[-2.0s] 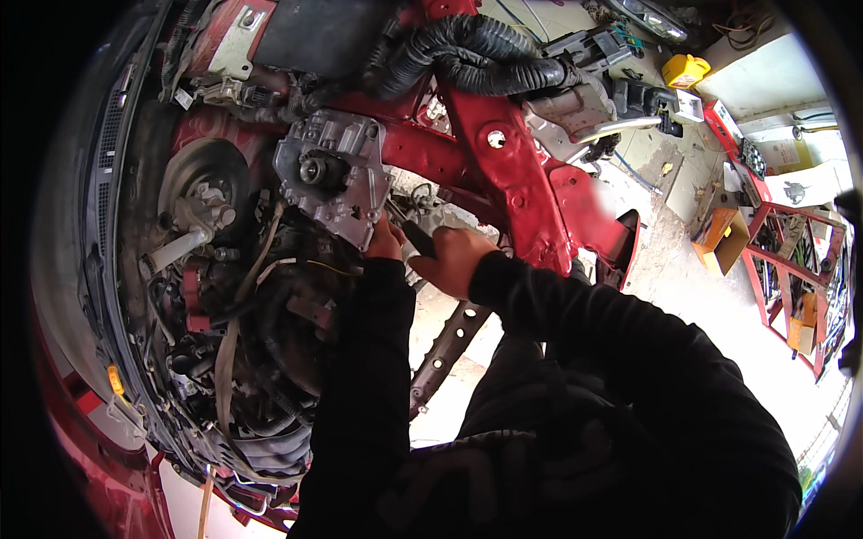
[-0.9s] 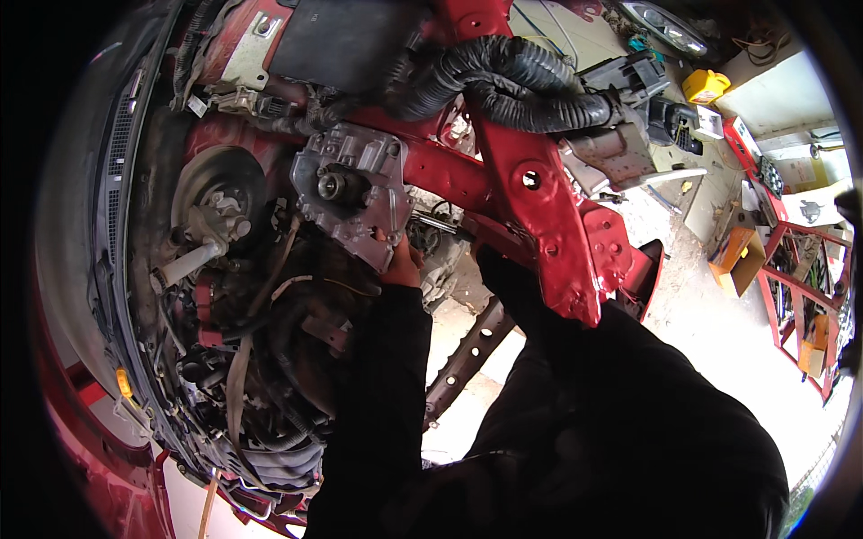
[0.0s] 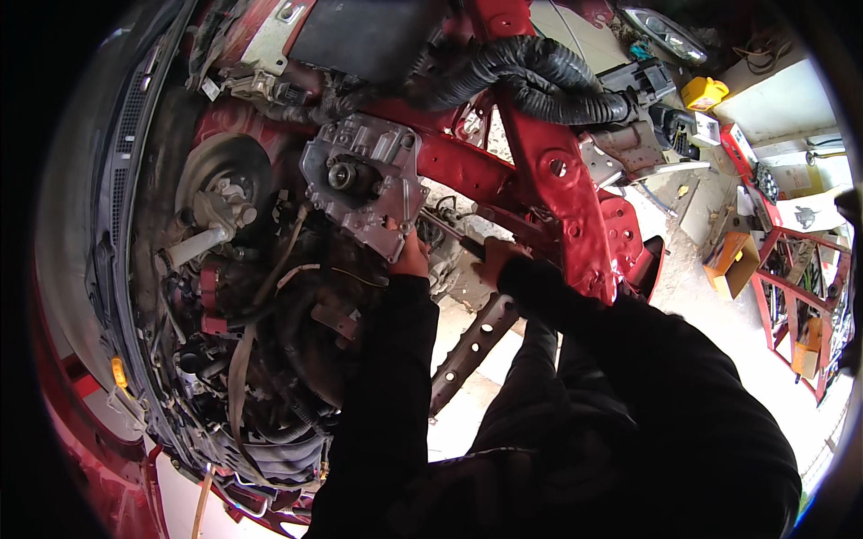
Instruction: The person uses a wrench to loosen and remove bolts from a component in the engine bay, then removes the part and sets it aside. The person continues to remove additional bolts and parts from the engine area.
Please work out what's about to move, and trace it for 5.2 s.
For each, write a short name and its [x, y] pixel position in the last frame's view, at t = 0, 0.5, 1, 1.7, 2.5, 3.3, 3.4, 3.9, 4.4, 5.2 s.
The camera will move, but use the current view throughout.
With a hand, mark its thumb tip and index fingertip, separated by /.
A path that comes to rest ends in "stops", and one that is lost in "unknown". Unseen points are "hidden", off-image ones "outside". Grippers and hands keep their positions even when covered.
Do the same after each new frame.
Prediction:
ratchet wrench with black handle: [457, 236] [450, 225] [465, 218] [464, 217] [470, 210] [482, 207] [485, 207] [497, 205] [494, 207] [468, 211]
left hand: [411, 224]/[401, 213] [422, 226]/[415, 215] [432, 222]/[421, 206] [440, 221]/[432, 205] [455, 202]/[447, 194] [463, 208]/[455, 199] [463, 208]/[456, 200] [465, 210]/[457, 202] [469, 211]/[461, 202] [457, 203]/[452, 193]
right hand: [469, 267]/[488, 251] [461, 243]/[464, 228] [474, 238]/[475, 224] [462, 218]/[468, 207] [473, 222]/[484, 210] [488, 232]/[496, 215] [486, 233]/[494, 216] [489, 235]/[505, 225] [479, 228]/[493, 229] [484, 230]/[490, 213]

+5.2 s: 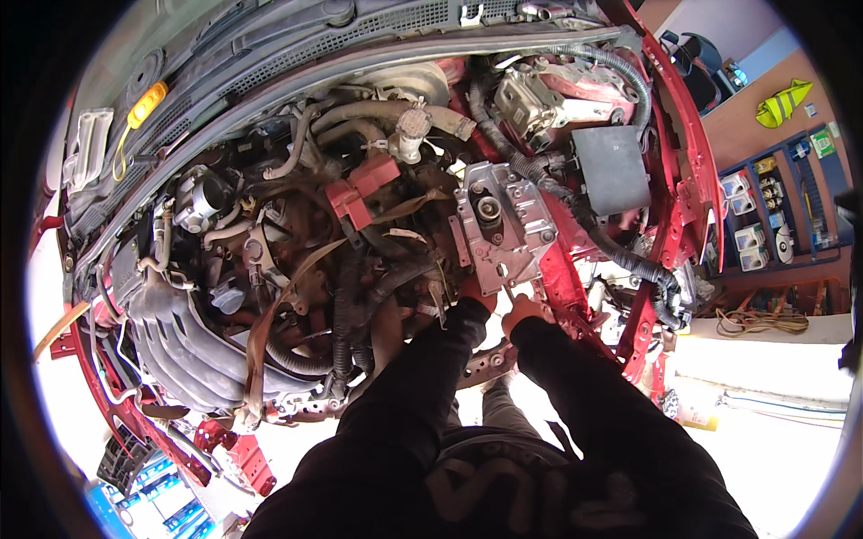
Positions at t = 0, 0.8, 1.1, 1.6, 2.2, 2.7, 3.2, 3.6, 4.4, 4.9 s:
ratchet wrench with black handle: [511, 295] [514, 308] [514, 307] [514, 309] [514, 306] [509, 303] [510, 301] [510, 304] [511, 300] [489, 359]
right hand: [513, 315]/[521, 307] [509, 317]/[517, 318] [511, 318]/[518, 322] [510, 320]/[516, 325] [508, 317]/[514, 324] [504, 315]/[513, 317] [509, 314]/[519, 313] [509, 310]/[516, 316] [507, 307]/[516, 310] [495, 383]/[497, 382]

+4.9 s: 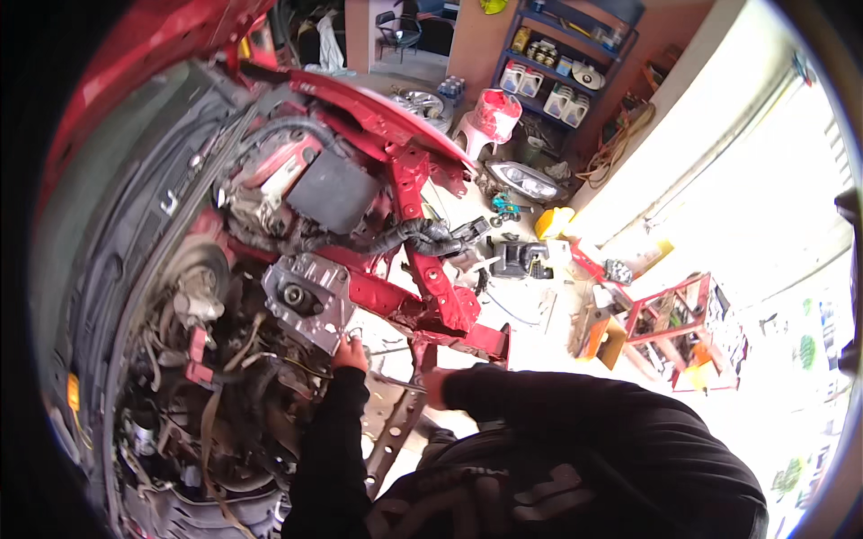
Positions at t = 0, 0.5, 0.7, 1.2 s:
ratchet wrench with black handle: [409, 387] [557, 395] [621, 372] [700, 336]
left hand: [363, 339]/[352, 330] [374, 397]/[367, 384] [415, 407]/[407, 399] [482, 405]/[473, 397]
right hand: [428, 400]/[432, 396] [580, 405]/[579, 399] [626, 386]/[629, 382] [699, 333]/[701, 339]

